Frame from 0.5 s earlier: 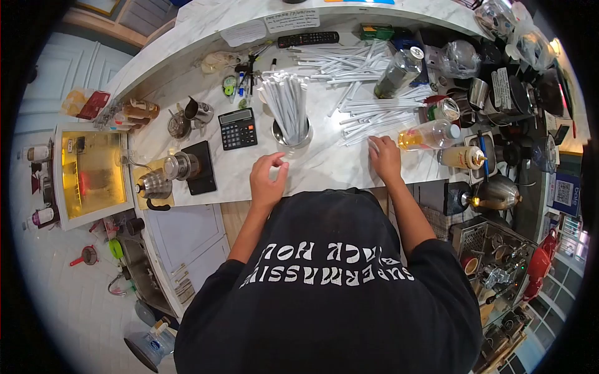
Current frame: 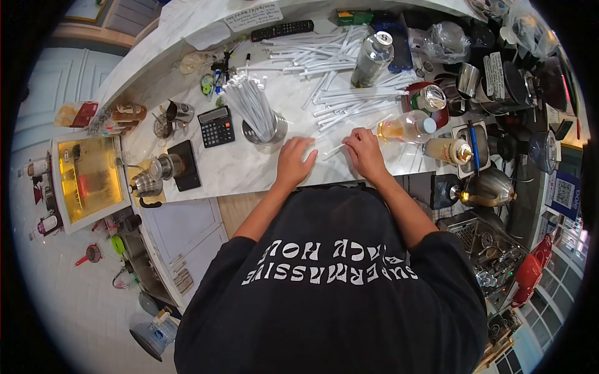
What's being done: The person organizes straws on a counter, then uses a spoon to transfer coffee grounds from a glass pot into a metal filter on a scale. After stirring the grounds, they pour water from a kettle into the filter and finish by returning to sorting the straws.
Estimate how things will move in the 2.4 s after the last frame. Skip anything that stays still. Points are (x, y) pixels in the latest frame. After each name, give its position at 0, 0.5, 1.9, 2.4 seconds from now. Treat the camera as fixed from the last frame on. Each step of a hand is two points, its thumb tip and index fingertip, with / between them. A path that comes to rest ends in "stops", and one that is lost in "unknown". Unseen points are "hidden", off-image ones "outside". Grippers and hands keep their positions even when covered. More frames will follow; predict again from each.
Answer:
white paper-wrapped straw: (344, 144) (339, 133) (187, 201) (205, 120)
left hand: (315, 150)/(313, 139) (318, 138)/(316, 132) (163, 206)/(150, 201) (204, 119)/(188, 92)
right hand: (346, 145)/(345, 140) (362, 132)/(360, 126) (262, 110)/(264, 108) (271, 106)/(275, 100)

